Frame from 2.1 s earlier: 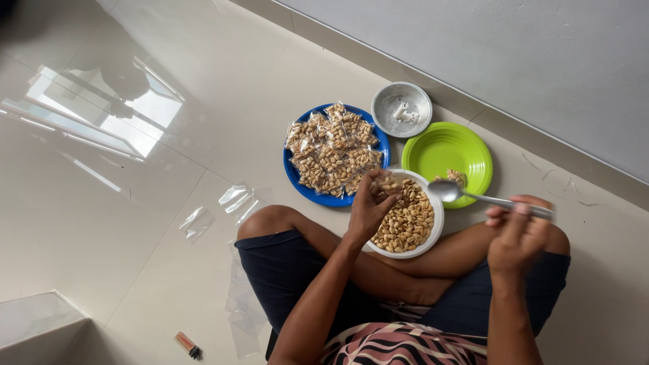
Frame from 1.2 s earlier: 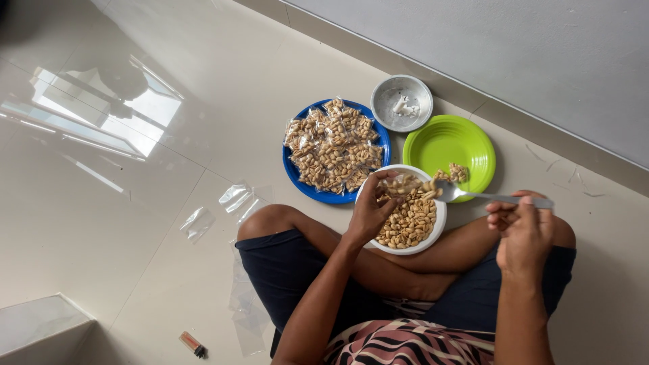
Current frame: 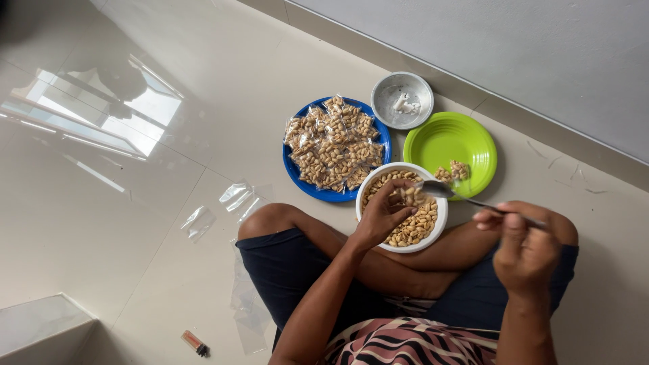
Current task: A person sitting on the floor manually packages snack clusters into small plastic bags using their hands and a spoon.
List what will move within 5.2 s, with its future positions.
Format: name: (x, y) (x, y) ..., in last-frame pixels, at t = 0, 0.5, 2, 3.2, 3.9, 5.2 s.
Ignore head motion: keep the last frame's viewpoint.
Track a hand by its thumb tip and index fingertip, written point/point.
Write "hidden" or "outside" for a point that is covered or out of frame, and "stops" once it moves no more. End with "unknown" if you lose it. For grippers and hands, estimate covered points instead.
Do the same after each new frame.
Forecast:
metal spoon: (477, 204) (432, 207) (486, 196) (494, 192) (502, 196) (477, 205)
small clear plastic bag of nuts: (409, 195) (393, 177) (408, 189) (412, 194) (407, 190) (406, 192)
left hand: (414, 214)/(412, 186) (386, 185)/(381, 161) (397, 191)/(401, 182) (404, 195)/(408, 186) (393, 190)/(399, 182) (406, 206)/(407, 181)
right hand: (515, 216)/(510, 208) (456, 201)/(446, 201) (528, 199)/(520, 196) (537, 200)/(531, 196) (552, 203)/(543, 200) (501, 226)/(501, 219)

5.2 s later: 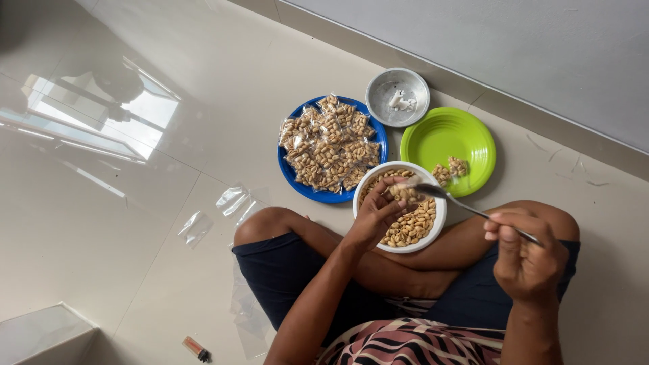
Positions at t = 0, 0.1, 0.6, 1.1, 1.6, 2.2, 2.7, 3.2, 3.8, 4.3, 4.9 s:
metal spoon: (471, 209) (460, 211) (490, 199) (421, 222) (450, 247) stops
small clear plastic bag of nuts: (404, 192) (409, 200) (411, 192) (396, 184) (412, 206) (416, 207) (415, 209) (418, 207) (412, 212) (413, 215) (408, 209)
left hand: (404, 206)/(405, 180) (409, 211)/(413, 186) (408, 208)/(411, 180) (393, 191)/(392, 173) (422, 215)/(421, 193) (422, 205)/(422, 195) (422, 209)/(419, 199) (424, 208)/(422, 201) (417, 206)/(414, 199) (415, 206)/(411, 207) (408, 197)/(405, 195)
right hand: (499, 225)/(499, 218) (484, 223)/(484, 215) (534, 223)/(529, 215) (448, 239)/(448, 237) (420, 203)/(421, 200) (422, 202)/(421, 201) (419, 203)/(420, 200) (427, 200)/(427, 195) (405, 220)/(401, 221) (396, 226)/(391, 226) (397, 225)/(392, 209)

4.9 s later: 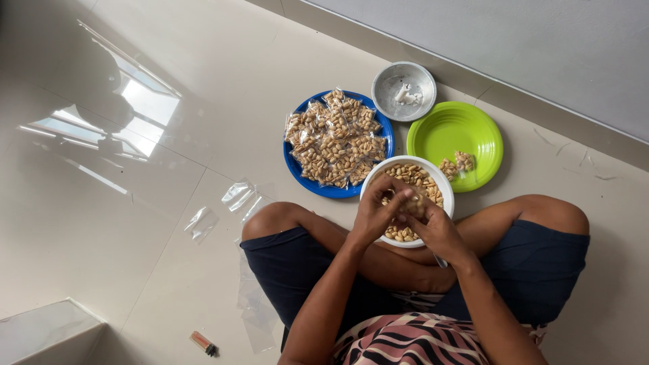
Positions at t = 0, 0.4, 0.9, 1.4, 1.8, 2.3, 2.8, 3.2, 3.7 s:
left hand: (412, 193)/(409, 191) (401, 188)/(393, 186) (424, 206)/(421, 201) (416, 199)/(414, 197) (414, 199)/(412, 196) (417, 203)/(414, 199) (414, 198)/(409, 195) stops
right hand: (401, 221)/(396, 205) (387, 223)/(403, 175) (408, 220)/(400, 199) (404, 213)/(398, 209) (408, 210)/(408, 197) (417, 203)/(415, 193) (420, 199)/(403, 194) (402, 216)/(399, 219) (418, 205)/(414, 193)

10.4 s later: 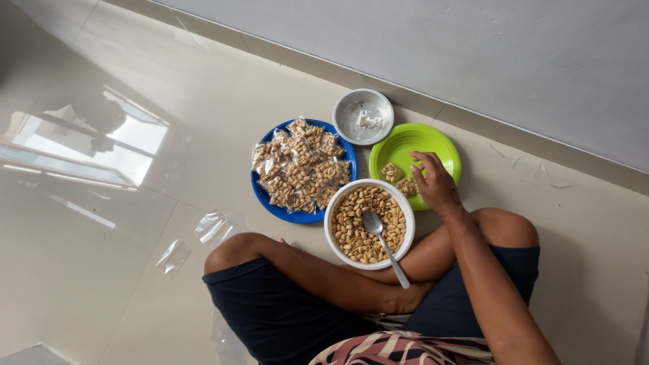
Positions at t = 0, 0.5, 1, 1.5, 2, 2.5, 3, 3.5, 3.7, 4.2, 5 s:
small clear plastic bag: hidden hidden hidden hidden hidden (171, 250) (358, 202) (388, 208) (386, 205) (378, 213) (370, 223)
right hand: (414, 166)/(412, 153) (419, 183)/(418, 166) (406, 195)/(403, 178) (388, 234)/(383, 220) (399, 226)/(395, 210) (401, 220)/(398, 207) (402, 217)/(394, 207) (408, 212)/(408, 200) (403, 211)/(399, 195) (386, 219)/(387, 217) (368, 232)/(368, 223)

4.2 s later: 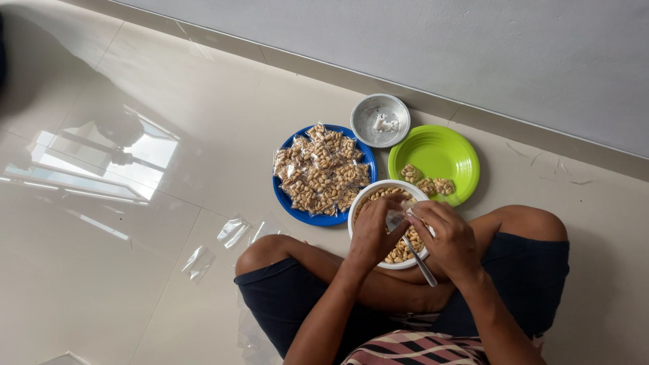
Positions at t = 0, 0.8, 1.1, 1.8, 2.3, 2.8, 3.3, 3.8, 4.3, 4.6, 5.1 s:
metal spoon: (413, 251) (413, 251) (413, 251) (404, 241) (417, 219) (417, 215) (409, 214) (419, 214) (444, 215) (473, 211) (433, 219)
small clear plastic bag: (402, 211) (394, 221) (391, 213) (374, 209) (370, 209) (369, 209) (369, 208) (368, 209) (373, 211) (383, 214) (396, 220)
left hand: (411, 219)/(400, 210) (403, 229)/(403, 210) (406, 220)/(395, 209) (398, 210)/(384, 205) (394, 208)/(381, 205) (394, 207)/(380, 205) (393, 207)/(378, 204) (390, 207)/(376, 204) (394, 212)/(379, 206) (393, 213)/(381, 205) (405, 229)/(392, 210)
right hand: (409, 217)/(411, 215) (393, 229)/(392, 221) (413, 225)/(405, 215) (417, 257)/(424, 252) (441, 215)/(436, 210) (430, 210)/(425, 211) (418, 210)/(407, 211) (443, 209)/(435, 206) (479, 208)/(476, 202) (514, 206)/(514, 199) (462, 211)/(458, 208)

